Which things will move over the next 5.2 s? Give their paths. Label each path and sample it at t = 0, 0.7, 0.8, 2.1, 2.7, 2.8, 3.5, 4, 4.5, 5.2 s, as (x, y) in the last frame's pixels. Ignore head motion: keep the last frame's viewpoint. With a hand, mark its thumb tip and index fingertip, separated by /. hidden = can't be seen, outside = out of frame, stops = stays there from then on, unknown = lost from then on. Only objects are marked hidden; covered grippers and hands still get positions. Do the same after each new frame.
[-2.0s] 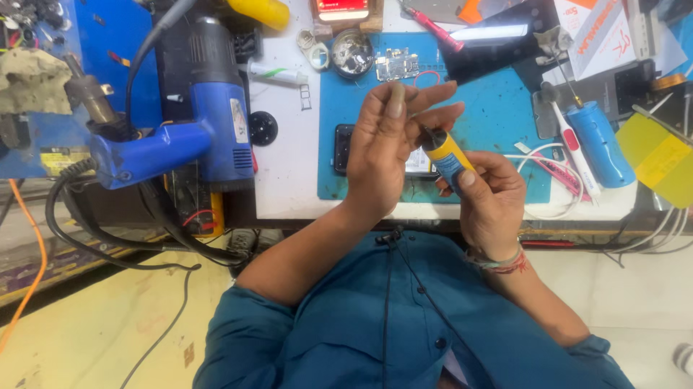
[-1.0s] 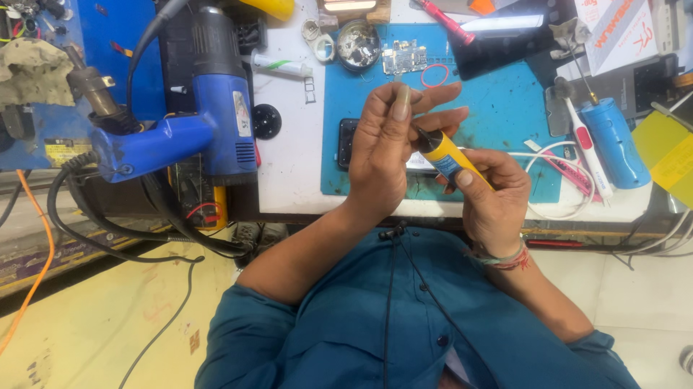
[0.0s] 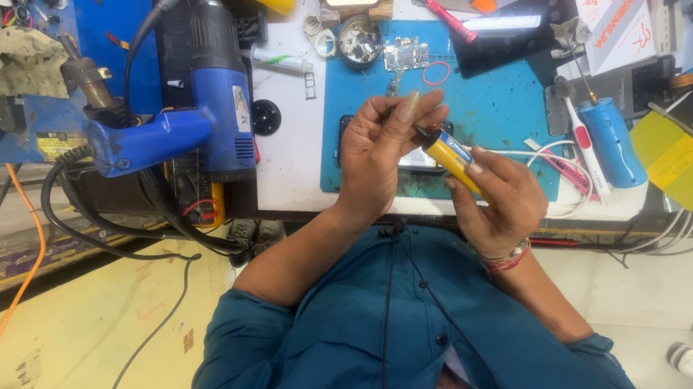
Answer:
yellow glue tube: (456, 160) (446, 93) (443, 77) (413, 38) stops
black phone back cover: (505, 40) (505, 40) (505, 40) outside (416, 142) (420, 152) (384, 132) stops
left hand: (403, 107)/(411, 102) (410, 171)/(409, 130) (403, 174)/(404, 136) (401, 214)/(405, 198) (409, 167)/(431, 179) (417, 171)/(418, 201) (350, 183)/(339, 176) (358, 178)/(347, 155) stops
right hand: (448, 177)/(472, 165) (464, 125)/(464, 99) (456, 110)/(461, 77) outside (456, 171)/(486, 133) (433, 193)/(465, 150) (402, 167)/(387, 136) (402, 168)/(385, 136) (403, 168)/(387, 137) (398, 164)/(387, 132)

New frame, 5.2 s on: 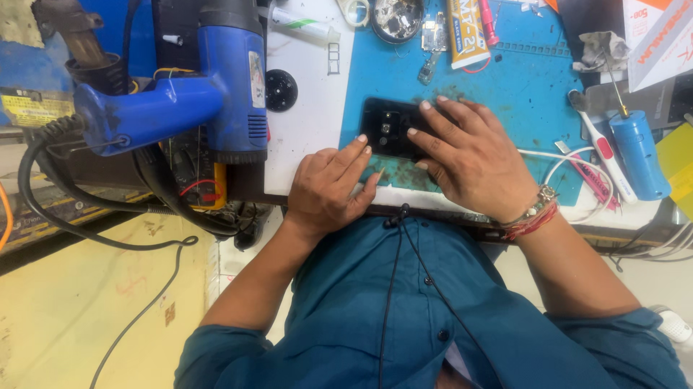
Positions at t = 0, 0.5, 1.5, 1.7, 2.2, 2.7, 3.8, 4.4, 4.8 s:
left hand: (373, 174)/(366, 150) (398, 189)/(372, 131) (403, 189)/(376, 134) (403, 194)/(377, 135) (402, 202)/(393, 145) (417, 214)/(403, 141) (417, 208)/(403, 141) (382, 190)/(351, 143) (341, 208)/(322, 184)
right hand: (419, 165)/(412, 130) (422, 156)/(410, 129) (466, 163)/(469, 144) (465, 163)/(473, 144) (451, 158)/(466, 140) (432, 160)/(451, 122) (411, 160)/(419, 105) (356, 131)/(355, 96) (280, 124)/(258, 27)

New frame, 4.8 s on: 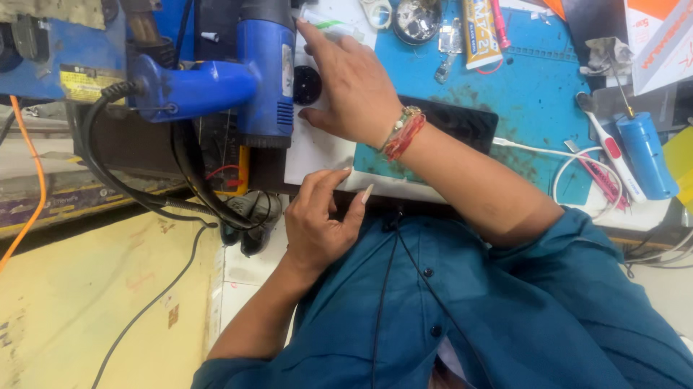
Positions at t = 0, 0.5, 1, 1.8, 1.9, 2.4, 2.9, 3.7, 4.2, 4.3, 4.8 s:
round black camera cover: (306, 85) (310, 88) (453, 168) (458, 191) (458, 191) (444, 164) (432, 152) (428, 134) (411, 124) stops
left hand: (365, 194)/(347, 169) (353, 185)/(331, 154) (408, 197)/(404, 152) (435, 174)/(473, 180) (434, 175)/(477, 184) (457, 188)/(438, 139) (441, 170)/(425, 128) (424, 181)/(387, 120) (420, 177)/(387, 122) stops
right hand: (308, 115)/(302, 19) (308, 105)/(305, 21) (444, 185)/(504, 114) (459, 210)/(511, 151) (459, 211)/(513, 150) (495, 186)/(537, 144) (432, 173)/(456, 137) (415, 153)/(433, 121) (403, 142)/(415, 111) stops

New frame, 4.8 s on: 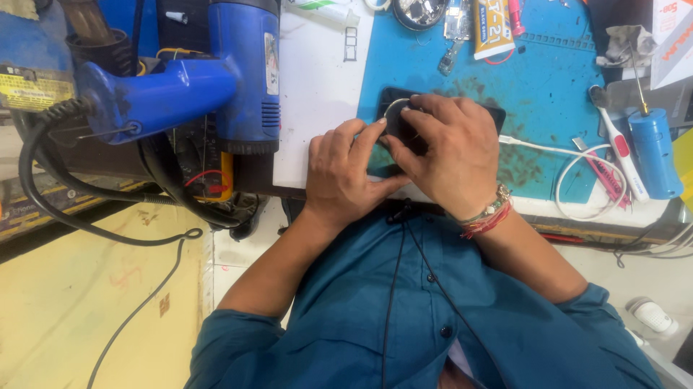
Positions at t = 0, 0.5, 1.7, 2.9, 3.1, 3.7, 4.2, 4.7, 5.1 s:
white charging cable: (580, 153) (580, 153) (580, 153) (599, 165) (597, 164) (593, 161) (593, 156) (613, 164) (596, 153)
left hand: (411, 177)/(380, 121) (417, 177)/(386, 128) (411, 181)/(396, 132) (445, 196)/(425, 111) (448, 197)/(424, 112) (445, 185)/(417, 108) (446, 186)/(417, 108) (444, 185)/(418, 107) (441, 171)/(419, 106)
right hand: (392, 141)/(406, 113) (427, 134)/(407, 114) (425, 133)/(425, 116) (538, 145)/(555, 137) (533, 144)/(550, 133) (515, 147)/(521, 128) (510, 145)/(518, 134) (528, 139)/(547, 123) (488, 149)/(501, 125)

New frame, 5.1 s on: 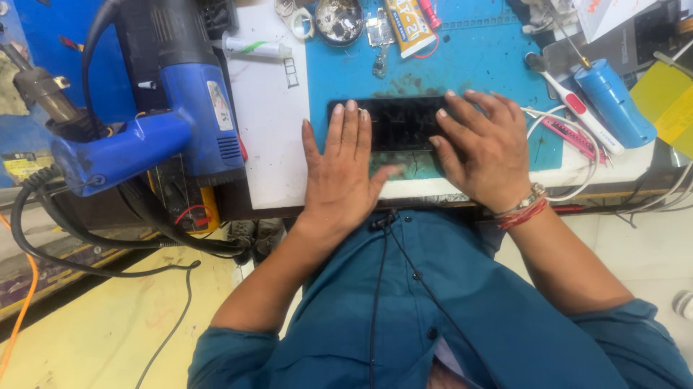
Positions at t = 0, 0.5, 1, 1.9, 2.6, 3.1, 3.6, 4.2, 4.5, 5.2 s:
black smartphone: (389, 124) (398, 127) (399, 126) (383, 152) (407, 139) (412, 129) stops
black phone back cover: (389, 124) (398, 127) (399, 125) (383, 150) hidden hidden hidden hidden hidden hidden
left hand: (398, 168)/(362, 113) (369, 154)/(367, 116) (370, 154)/(367, 117) (380, 197)/(377, 164) (412, 147)/(415, 122) (412, 169)/(412, 88) (410, 160)/(407, 85) (422, 159)/(410, 92) (421, 160)/(414, 95) (421, 161)/(412, 97)
right hand: (435, 138)/(441, 113) (418, 142)/(432, 110) (408, 146)/(423, 98) (408, 157)/(416, 141) (485, 149)/(496, 143) (482, 134)/(499, 117) (472, 136)/(484, 116) (471, 128)/(482, 109) stops

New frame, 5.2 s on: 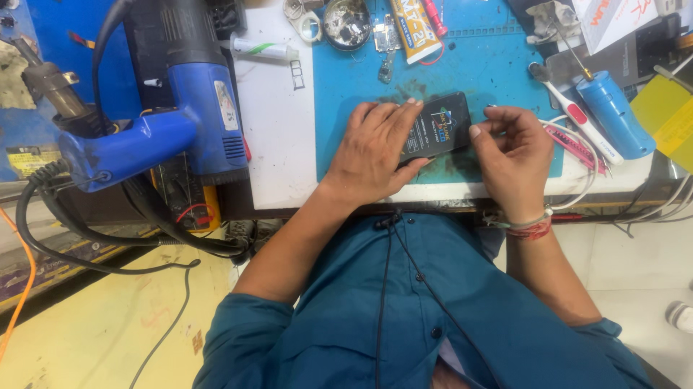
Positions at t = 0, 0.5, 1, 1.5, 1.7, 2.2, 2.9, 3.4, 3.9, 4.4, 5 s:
pink utility knife: (574, 147) (574, 147) (574, 147) (574, 147) (574, 147) (569, 142) (561, 135) (599, 143) (488, 205) (498, 207) (586, 159)
left hand: (423, 164)/(416, 101) (424, 163)/(415, 100) (424, 162)/(415, 98) (424, 161)/(414, 98) (425, 162)/(415, 99) (426, 171)/(404, 90) (384, 139)/(365, 101) (396, 160)/(380, 133) (446, 201)/(451, 189) (437, 199)/(444, 200) (455, 219)/(432, 238)
right hand: (477, 130)/(488, 114) (463, 141)/(468, 119) (455, 148)/(472, 117) (450, 148)/(472, 117) (458, 140)/(464, 120) (531, 120)/(533, 113) (555, 146)/(571, 145) (602, 159)/(618, 160) (491, 216)/(492, 200) (496, 219)/(504, 199) (555, 134)/(558, 124)

